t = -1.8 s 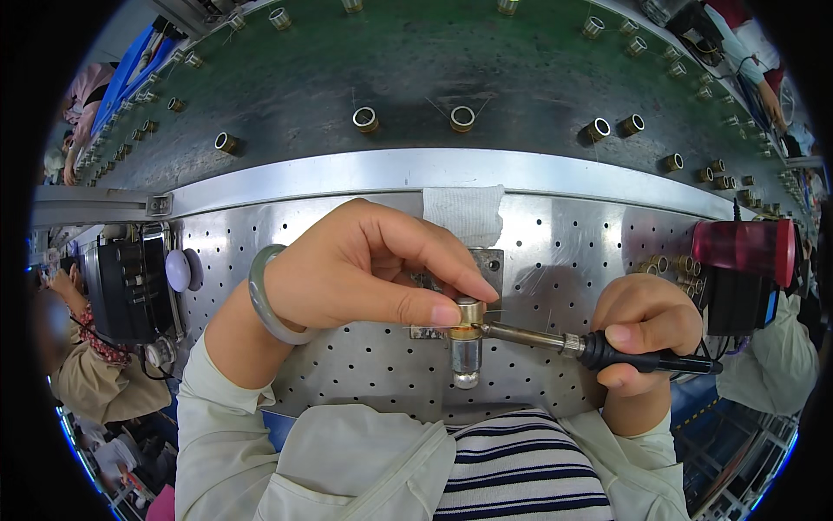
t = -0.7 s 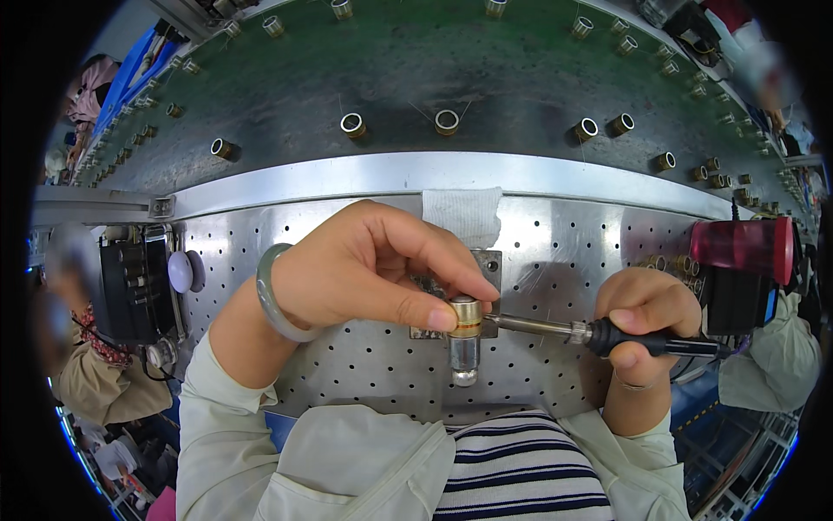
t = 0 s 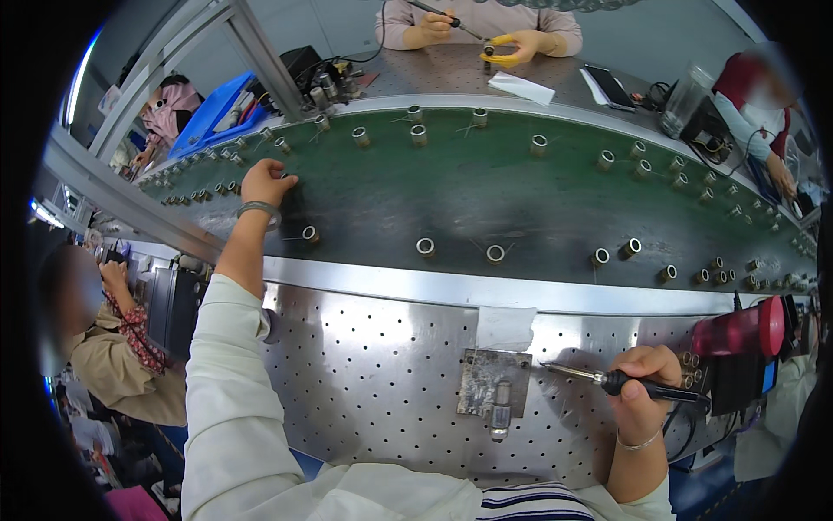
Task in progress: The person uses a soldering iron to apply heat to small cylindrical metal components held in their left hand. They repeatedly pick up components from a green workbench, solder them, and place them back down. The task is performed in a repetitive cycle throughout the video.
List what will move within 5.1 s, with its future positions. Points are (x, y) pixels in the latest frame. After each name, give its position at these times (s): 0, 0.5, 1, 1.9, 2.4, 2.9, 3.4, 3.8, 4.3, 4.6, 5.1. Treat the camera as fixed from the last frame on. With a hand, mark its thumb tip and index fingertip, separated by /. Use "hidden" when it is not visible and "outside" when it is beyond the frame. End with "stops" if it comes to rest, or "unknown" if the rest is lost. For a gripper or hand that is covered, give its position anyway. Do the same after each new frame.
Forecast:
black-handled soldering iron: (616, 383) (628, 382) (652, 395) (602, 413) (600, 413) (600, 415) (603, 416) (615, 412) (607, 414) stops
small cylindrical metal component: (599, 258) (599, 258) (635, 240) (510, 391) (515, 391) (515, 392) (518, 393) (519, 392) (524, 395) stops
left hand: (293, 176)/(279, 163) (512, 273)/(525, 250) (631, 248)/(632, 232) (500, 398)/(527, 373) (501, 405)/(508, 387) (500, 401)/(518, 383) (504, 403)/(528, 374) (504, 399)/(529, 368) (511, 406)/(521, 386) (509, 409)/(514, 391) (514, 397)/(539, 372)
right hand: (622, 385)/(631, 367) (633, 387)/(643, 371) (657, 400)/(665, 381) (603, 421)/(617, 399) (595, 428)/(612, 399) (594, 431)/(613, 403) (599, 432)/(616, 405) (614, 426)/(630, 396) (605, 429)/(621, 398) stops

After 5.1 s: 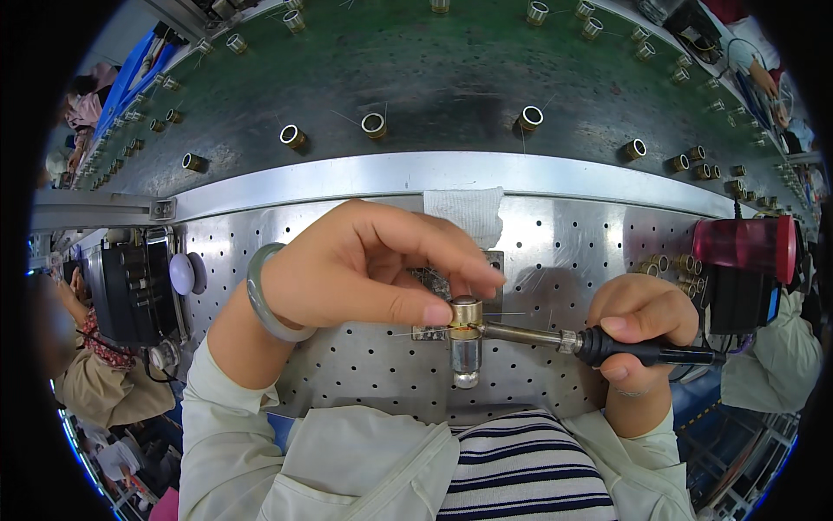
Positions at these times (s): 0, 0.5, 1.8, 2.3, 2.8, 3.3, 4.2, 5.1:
black-handled soldering iron: (594, 346) (598, 349) (621, 325) (631, 347) (640, 325) (622, 343) stops
small cylindrical metal component: (466, 317) (470, 319) (197, 94) stops
small cylindrical metal component: (677, 163) (677, 163) (677, 163) (671, 151) (477, 271) (494, 320) (502, 320) (504, 321)
left hand: (449, 325)/(483, 283) (446, 330)/(481, 289) (493, 70)/(507, 46) (665, 155)/(659, 137) (451, 281)/(475, 243) (481, 325)/(504, 289) (480, 345)/(489, 320) (481, 335)/(515, 294)
right hand: (586, 367)/(611, 325) (587, 373)/(615, 332) (620, 330)/(638, 311) (627, 350)/(643, 341) (641, 332)/(654, 309) (620, 361)/(639, 321) (609, 364)/(636, 322) (609, 372)/(637, 332)

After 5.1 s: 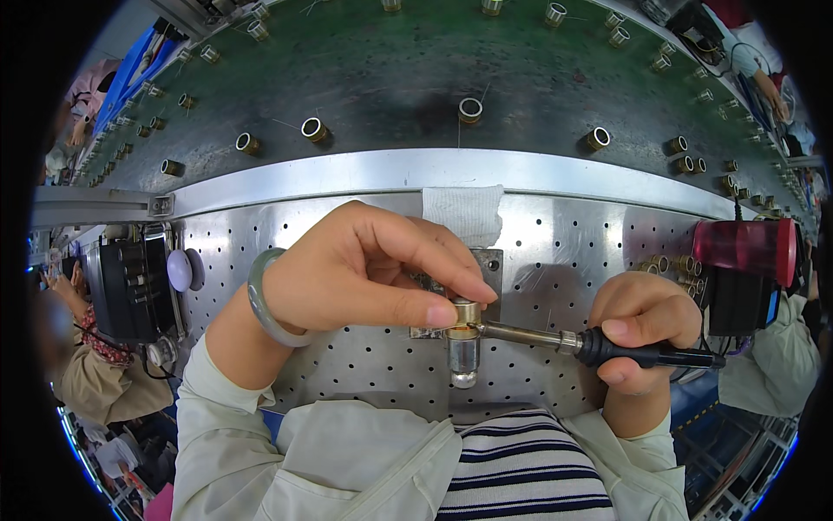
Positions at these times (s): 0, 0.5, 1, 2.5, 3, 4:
black-handled soldering iron: (594, 346) (616, 334) (604, 338) (612, 341) (636, 324) (654, 338)
small cylindrical metal component: (465, 318) (467, 316) (476, 320) (485, 315) (226, 60) hidden
left hand: (442, 332)/(477, 291) (443, 328)/(479, 267) (459, 331)/(479, 295) (460, 333)/(494, 287) (261, 77)/(256, 58) (641, 139)/(641, 126)
right hand: (582, 375)/(611, 333) (619, 351)/(638, 311) (601, 361)/(623, 314) (608, 360)/(632, 323) (644, 340)/(655, 305) (644, 358)/(660, 325)

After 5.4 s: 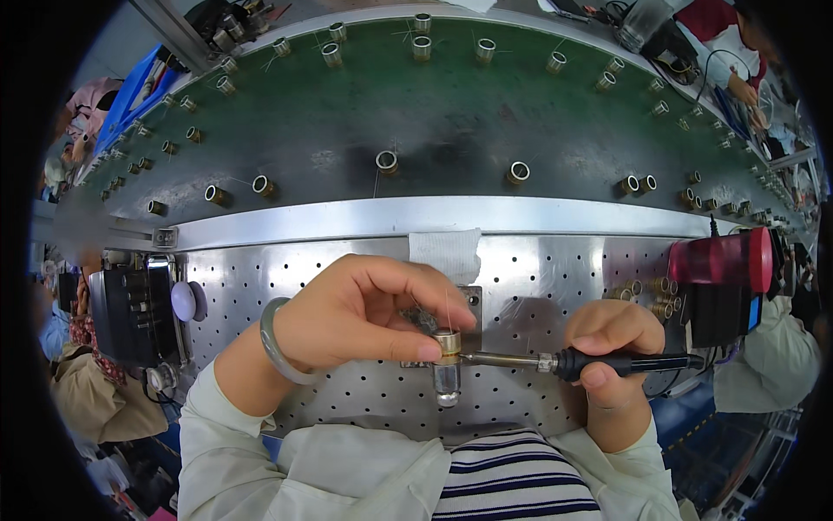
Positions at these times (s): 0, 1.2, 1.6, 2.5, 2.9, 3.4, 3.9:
black-handled soldering iron: (570, 365) (569, 364) (589, 355) (580, 356) (578, 356) (578, 355) (607, 327)
small cylindrical metal component: (448, 345) (456, 342) (460, 340) (472, 337) (471, 336) (469, 335) (421, 210)
left hand: (434, 357)/(463, 315) (438, 346)/(465, 322) (441, 355)/(467, 311) (456, 358)/(459, 334) (455, 361)/(457, 334) (450, 350)/(481, 313) (411, 230)/(426, 195)
right hand: (572, 373)/(587, 345) (561, 387)/(583, 353) (584, 373)/(602, 339) (577, 376)/(594, 338) (572, 378)/(593, 339) (570, 379)/(593, 344) (620, 343)/(629, 315)

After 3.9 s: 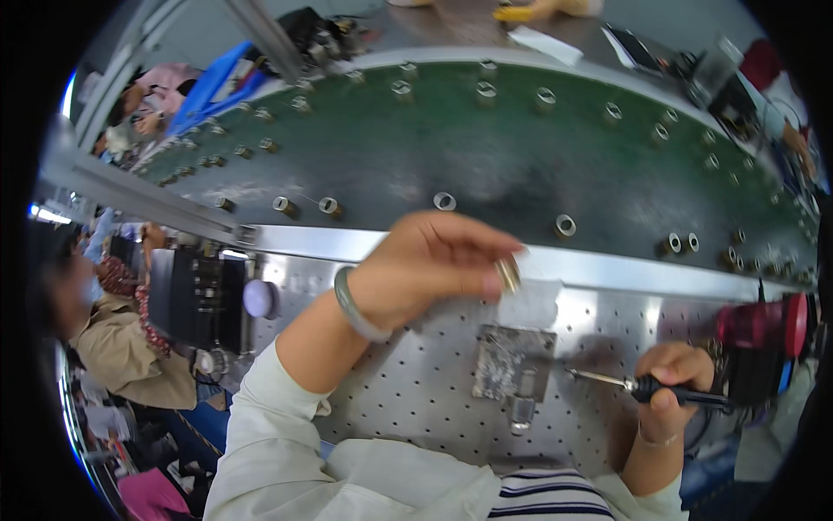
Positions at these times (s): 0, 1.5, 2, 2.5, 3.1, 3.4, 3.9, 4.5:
black-handled soldering iron: (646, 388) (638, 410) (636, 404) (624, 412) (625, 411) (627, 412) (648, 406) (635, 408)
small cylindrical metal component: (508, 272) hidden (318, 148) stops
small cylindrical metal component: (690, 244) (571, 322) (533, 383) (538, 384) (541, 383) (537, 384) (539, 381) (547, 383)
left hand: (490, 280)/(507, 247) (576, 319)/(584, 295) (517, 385)/(550, 364) (519, 395)/(533, 375) (521, 401)/(530, 383) (522, 387)/(548, 363) (523, 391)/(553, 352) (546, 389)/(569, 374)
right hand: (654, 404)/(667, 379) (633, 417)/(649, 401) (637, 412)/(653, 390) (619, 423)/(640, 398) (618, 426)/(640, 398) (618, 428)/(641, 402) (645, 416)/(662, 392) (628, 424)/(649, 393)

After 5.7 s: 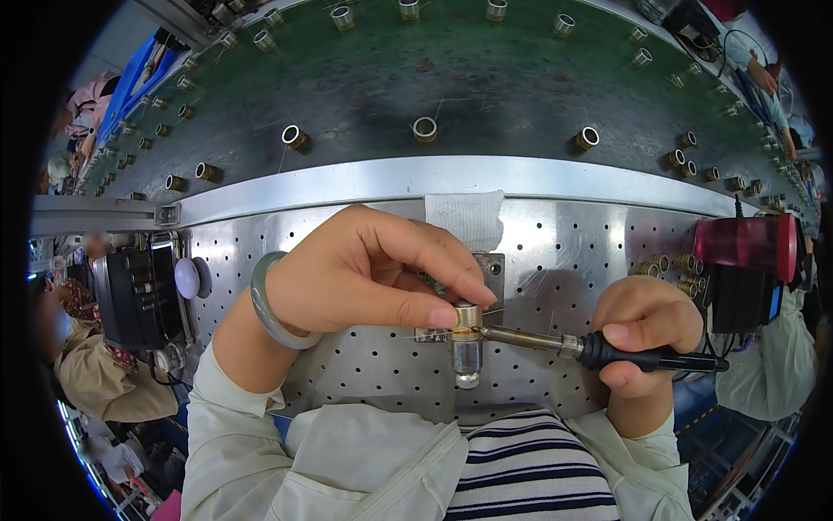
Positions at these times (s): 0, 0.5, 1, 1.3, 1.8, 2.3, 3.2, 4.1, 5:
black-handled soldering iron: (596, 350) (631, 329) (653, 321) (648, 307) hidden hidden (640, 323) (612, 338) (624, 330)
small cylindrical metal component: (467, 320) (472, 314) (494, 301) (498, 302) hidden hidden (478, 310) (483, 310) (485, 309)
left hand: (441, 328)/(480, 290) (452, 330)/(488, 292) (488, 287)/(509, 272) (496, 289)/(517, 282) (503, 287)/(515, 287) (491, 289)/(501, 290) (462, 314)/(501, 289) (470, 316)/(503, 287) (463, 330)/(503, 283)
right hand: (585, 377)/(610, 338) (631, 347)/(645, 315) (673, 340)/(674, 304) (681, 326)/(674, 293) (670, 293)/(667, 276) (667, 307)/(666, 286) (644, 335)/(659, 298) (609, 360)/(631, 322) (621, 352)/(642, 310)

